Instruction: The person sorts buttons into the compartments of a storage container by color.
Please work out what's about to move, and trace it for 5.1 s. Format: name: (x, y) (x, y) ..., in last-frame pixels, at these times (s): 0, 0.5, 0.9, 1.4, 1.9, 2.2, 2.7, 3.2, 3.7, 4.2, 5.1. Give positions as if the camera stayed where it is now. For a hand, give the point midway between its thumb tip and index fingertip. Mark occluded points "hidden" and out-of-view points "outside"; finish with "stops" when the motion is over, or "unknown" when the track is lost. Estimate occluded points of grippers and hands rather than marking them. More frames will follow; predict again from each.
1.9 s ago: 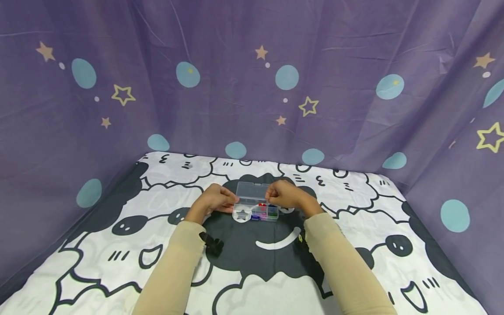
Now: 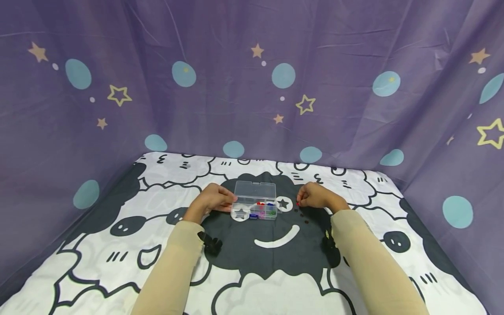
red button: (298, 206) (300, 205) (298, 202) (294, 197) (285, 195) (279, 196) (271, 197) (263, 200) hidden hidden hidden
right hand: (294, 204) (294, 204) (294, 202) (289, 198) (281, 197) (275, 198) (266, 199) (258, 199) (257, 200) (269, 198) (292, 202)

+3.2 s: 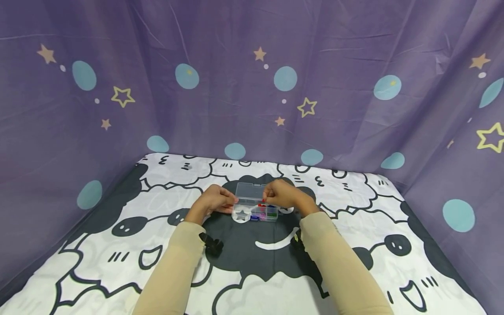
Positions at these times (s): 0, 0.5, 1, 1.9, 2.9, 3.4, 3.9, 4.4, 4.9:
black button: hidden hidden hidden hidden (304, 211) (304, 209) (300, 204) (291, 201) (279, 199)
right hand: (259, 201) (258, 202) (270, 199) (294, 203) (299, 211) (299, 209) (296, 205) (286, 201) (275, 201)

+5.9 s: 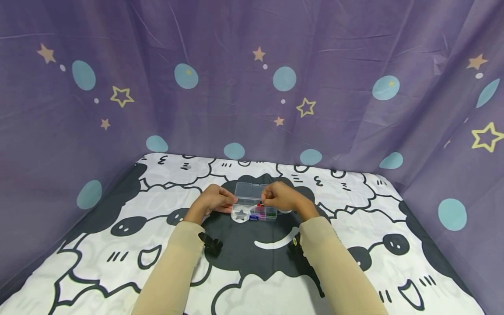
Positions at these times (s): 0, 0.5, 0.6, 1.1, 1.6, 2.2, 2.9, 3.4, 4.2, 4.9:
black button: hidden hidden hidden hidden hidden hidden (297, 212) (297, 212) (295, 208) (285, 204)
black button: (262, 202) (255, 206) (253, 206) (250, 211) stops
right hand: (258, 203) (250, 205) (249, 205) (248, 203) (264, 201) (281, 203) (292, 211) (292, 212) (291, 209) (282, 205)

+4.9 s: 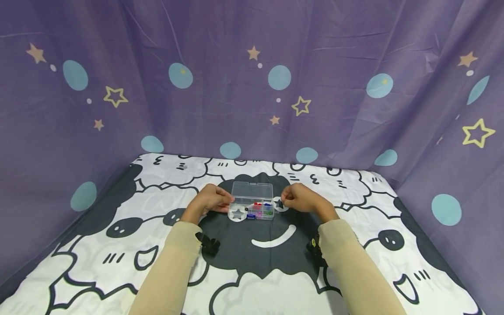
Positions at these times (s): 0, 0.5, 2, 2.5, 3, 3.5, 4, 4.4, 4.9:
black button: (282, 202) (274, 204) (245, 208) hidden hidden hidden hidden hidden hidden
right hand: (278, 203) (271, 204) (240, 207) (239, 207) (255, 206) (275, 206) (289, 209) (295, 213) (295, 215)

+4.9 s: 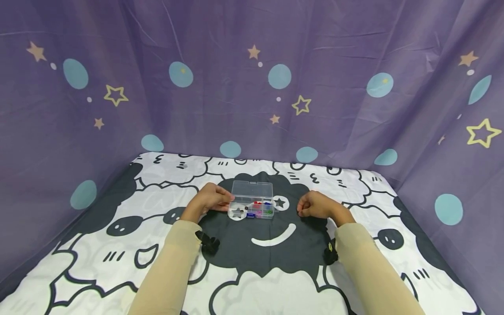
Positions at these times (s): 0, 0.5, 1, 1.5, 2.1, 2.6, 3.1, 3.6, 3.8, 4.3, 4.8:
black button: (299, 214) (301, 212) (298, 208) (291, 206) (276, 203) (265, 203) (256, 204) (252, 206) (249, 207) (247, 208) hidden
right hand: (295, 214) (297, 214) (294, 210) (287, 207) (272, 204) (261, 204) (253, 205) (248, 206) (246, 207) (243, 207) (248, 206)

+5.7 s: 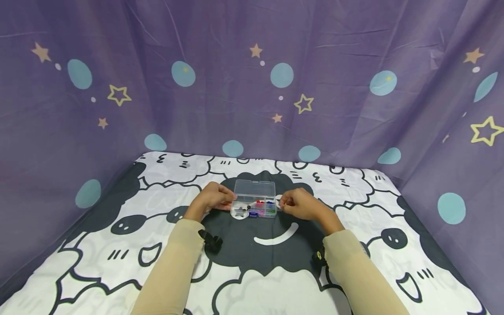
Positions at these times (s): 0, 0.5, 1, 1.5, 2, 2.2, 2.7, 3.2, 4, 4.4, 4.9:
black button: hidden hidden (307, 220) (307, 219) (307, 219) (307, 218) (306, 215) (300, 210) (288, 205) (281, 204) (272, 204)
right hand: (276, 207) (293, 212) (301, 218) (301, 219) (302, 220) (303, 220) (300, 216) (295, 210) (282, 206) (277, 206) (268, 205)

